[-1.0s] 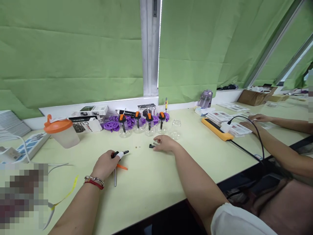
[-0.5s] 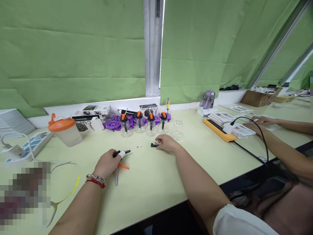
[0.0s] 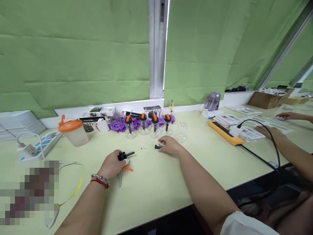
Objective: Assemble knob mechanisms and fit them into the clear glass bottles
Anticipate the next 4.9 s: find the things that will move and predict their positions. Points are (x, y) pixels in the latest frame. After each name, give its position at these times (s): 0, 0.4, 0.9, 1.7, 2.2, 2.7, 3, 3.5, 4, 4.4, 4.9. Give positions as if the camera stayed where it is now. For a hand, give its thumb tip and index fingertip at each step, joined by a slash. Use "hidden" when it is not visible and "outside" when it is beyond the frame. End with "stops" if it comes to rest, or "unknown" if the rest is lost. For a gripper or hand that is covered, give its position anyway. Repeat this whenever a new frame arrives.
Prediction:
black cap with metal spout: (122, 156) (131, 158) (136, 159) (136, 172) (122, 154) (136, 139) (148, 131) (129, 147) (123, 152) (99, 143) (98, 157)
orange trigger lever: (128, 168) (132, 175) (130, 174) (118, 186) (119, 169) (118, 160) (118, 158) (116, 167) stops
left hand: (127, 159)/(124, 155) (135, 164)/(135, 156) (136, 166)/(138, 161) (133, 177)/(141, 171) (125, 158)/(123, 156) (128, 152)/(126, 154) (120, 154)/(119, 155) (119, 147)/(121, 139) (128, 156)/(128, 142) (106, 147)/(100, 137) (98, 160)/(99, 155)
right hand: (159, 150)/(158, 141) (141, 154)/(140, 159) (139, 160)/(142, 163) (144, 146)/(144, 150) (137, 157)/(136, 161) (144, 143)/(142, 147) (154, 135)/(152, 137) (140, 150)/(136, 146) (136, 154)/(133, 149) (136, 154)/(133, 143) (160, 135)/(158, 127)

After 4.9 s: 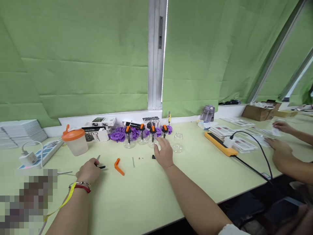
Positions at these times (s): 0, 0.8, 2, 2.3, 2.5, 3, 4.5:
black cap with metal spout: (97, 166) hidden (92, 170) stops
black sprayer head with orange lever: (165, 129) (165, 129) (118, 164) (121, 167) (121, 163) (121, 163) (110, 158)
clear glass bottle: (165, 136) (165, 136) (119, 194) (119, 199) (118, 196) (117, 191) (116, 183)
black plastic pump tube: (164, 135) (164, 135) (119, 184) (119, 189) (118, 186) (117, 185) (113, 177)
left hand: (97, 169)/(98, 164) (105, 158)/(105, 155) (123, 168)/(128, 154) (123, 168)/(131, 159) (124, 164)/(129, 159) (121, 163)/(126, 158) (112, 157)/(116, 153)
right hand: (157, 144)/(156, 137) (173, 135)/(182, 125) (114, 185)/(117, 158) (141, 144)/(143, 155) (141, 147)/(145, 158) (140, 151)/(142, 158) (139, 163)/(139, 166)

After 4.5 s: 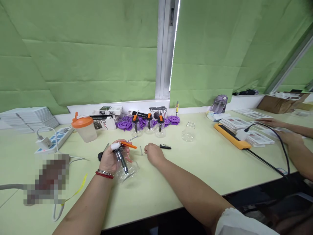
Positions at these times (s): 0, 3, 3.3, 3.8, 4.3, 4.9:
black sprayer head with orange lever: (119, 146) (123, 148) (120, 149) (114, 146) (122, 146) (126, 148)
clear glass bottle: (126, 170) (140, 150) (135, 152) (172, 132) (184, 141) (183, 137)
black plastic pump tube: (123, 164) (137, 149) (130, 150) (129, 141) (136, 143) (141, 148)
left hand: (121, 145)/(124, 141) (124, 142)/(124, 148) (123, 143)/(121, 147) (115, 141)/(113, 146) (125, 142)/(123, 142) (130, 143)/(126, 135)
right hand: (147, 152)/(146, 155) (144, 161)/(142, 140) (144, 156)/(134, 159) (170, 139)/(177, 125) (181, 147)/(189, 138) (156, 156)/(151, 145)

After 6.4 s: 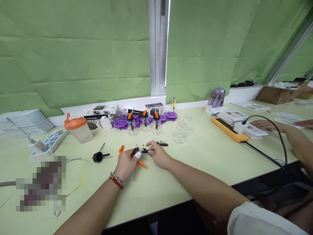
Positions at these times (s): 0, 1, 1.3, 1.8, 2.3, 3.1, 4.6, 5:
black sprayer head with orange lever: (135, 154) (138, 154) (138, 154) (138, 154) (137, 155) (137, 155) (128, 162) (130, 164)
black plastic pump tube: (145, 151) (146, 152) (146, 152) (146, 151) (146, 152) (145, 152) (148, 159) (148, 159)
left hand: (140, 153)/(140, 153) (141, 153)/(142, 155) (141, 154)/(142, 155) (141, 153)/(142, 156) (141, 153)/(142, 156) (139, 155)/(141, 157) (136, 159)/(130, 158) (140, 164)/(133, 162)
right hand: (150, 152)/(146, 147) (149, 152)/(146, 150) (149, 152)/(147, 149) (149, 151)/(147, 150) (149, 151)/(147, 149) (149, 151)/(148, 149) (153, 155)/(145, 156) (155, 154)/(149, 155)

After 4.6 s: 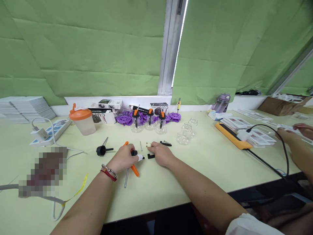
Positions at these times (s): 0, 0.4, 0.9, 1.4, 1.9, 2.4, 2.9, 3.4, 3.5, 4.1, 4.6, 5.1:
black sprayer head with orange lever: (134, 157) (136, 159) (135, 159) (135, 158) (132, 159) (132, 165) stops
black plastic pump tube: (151, 157) (151, 157) (151, 157) (164, 147) (166, 147) (167, 147) (168, 147) (165, 148) stops
left hand: (141, 155)/(135, 154) (144, 161)/(137, 158) (142, 159)/(136, 159) (141, 158)/(136, 157) (142, 154)/(137, 148) (158, 156)/(157, 154) (158, 150)/(158, 153) (155, 147)/(155, 149) (155, 147)/(156, 149) (151, 143)/(152, 146) (141, 143)/(141, 146) (142, 143)/(141, 147)
right hand: (156, 153)/(148, 153) (159, 152)/(152, 153) (156, 153)/(153, 150) (168, 148)/(167, 149) (170, 144)/(169, 146) (170, 145)/(168, 146) (173, 149)/(171, 147) (168, 151)/(167, 149) (168, 148)/(167, 147) (166, 141)/(162, 140) (153, 141)/(150, 141) (159, 141)/(157, 141)

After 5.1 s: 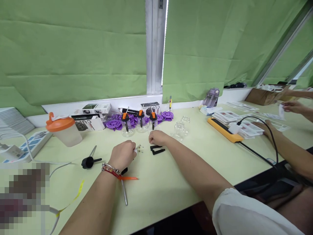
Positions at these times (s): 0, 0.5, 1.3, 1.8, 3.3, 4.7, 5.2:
right hand: (152, 143)/(151, 144) (157, 144)/(154, 144) (155, 145)/(153, 144) (157, 148)/(158, 147) (158, 149)/(159, 145) (154, 155)/(152, 142) (155, 154)/(153, 141)

